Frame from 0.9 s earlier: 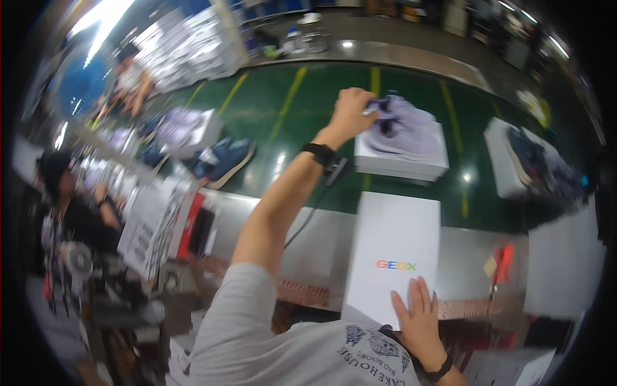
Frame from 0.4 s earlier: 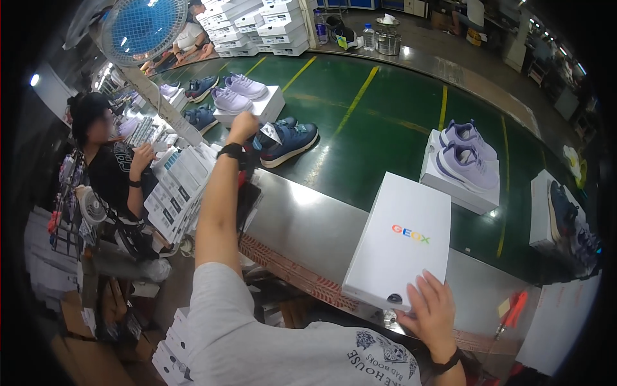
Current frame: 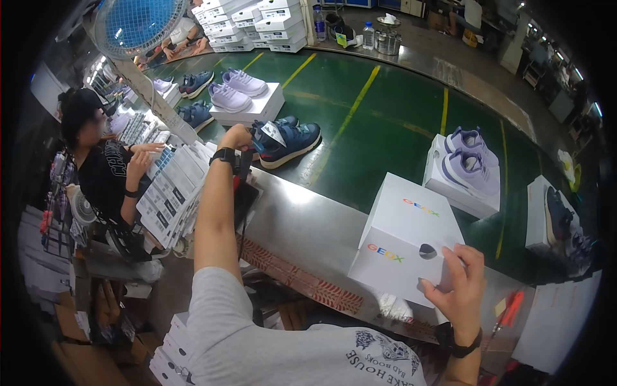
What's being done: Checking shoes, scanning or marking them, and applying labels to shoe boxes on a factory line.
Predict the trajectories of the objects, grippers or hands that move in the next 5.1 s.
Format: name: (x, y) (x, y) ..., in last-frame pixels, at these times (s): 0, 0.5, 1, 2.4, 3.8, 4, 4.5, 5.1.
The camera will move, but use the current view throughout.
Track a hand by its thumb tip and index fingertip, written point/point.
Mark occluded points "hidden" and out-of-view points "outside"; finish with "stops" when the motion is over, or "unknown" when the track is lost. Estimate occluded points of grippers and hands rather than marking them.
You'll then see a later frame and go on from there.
white GEOX shoe box: (407, 239) (416, 237) (401, 204) (405, 196) (411, 195) (402, 199) (380, 206) (380, 208)
white barcode label: (273, 133) (281, 135) (332, 135) (404, 224) (391, 243) stops
teal water-repellent sticker: (257, 145) (269, 113) (290, 61) (388, 135) (371, 160) (383, 166) (409, 182) (407, 196)
left hand: (249, 140)/(251, 141) (266, 127)/(270, 104) (303, 128)/(287, 85) (371, 206)/(376, 157) (365, 211)/(372, 181) (397, 186)/(399, 172) (406, 196)/(399, 188) (404, 207)/(399, 197)
right hand: (428, 282)/(445, 253) (438, 271)/(458, 240) (426, 219)/(446, 185) (430, 240)/(446, 235) (438, 198)/(451, 171) (423, 212)/(446, 178) (433, 207)/(442, 205) (429, 219)/(436, 222)

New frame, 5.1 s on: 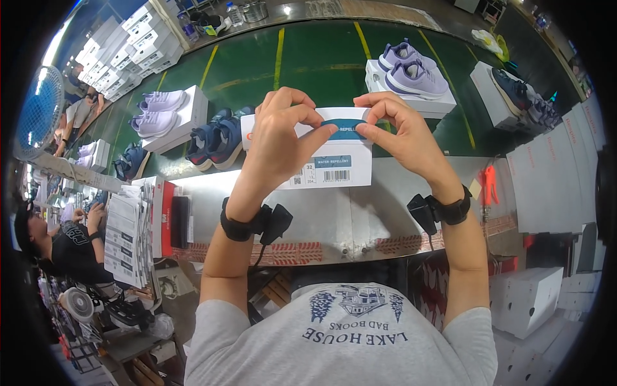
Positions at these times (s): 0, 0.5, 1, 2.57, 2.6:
white GEOX shoe box: (310, 149) (318, 150) (331, 146) (350, 86) (350, 86)
teal water-repellent sticker: (342, 129) (348, 132) (356, 132) (378, 116) (378, 116)
pair of navy sneakers: (217, 141) (217, 141) (217, 141) (248, 125) (249, 122)
left hand: (327, 132)/(316, 124) (338, 134)/(327, 128) (340, 129)/(332, 104) (250, 152)/(238, 143) (248, 146)/(235, 140)
right hand: (360, 129)/(371, 131) (369, 134)/(380, 131) (388, 121)/(389, 104) (437, 134)/(445, 125) (452, 140)/(461, 134)

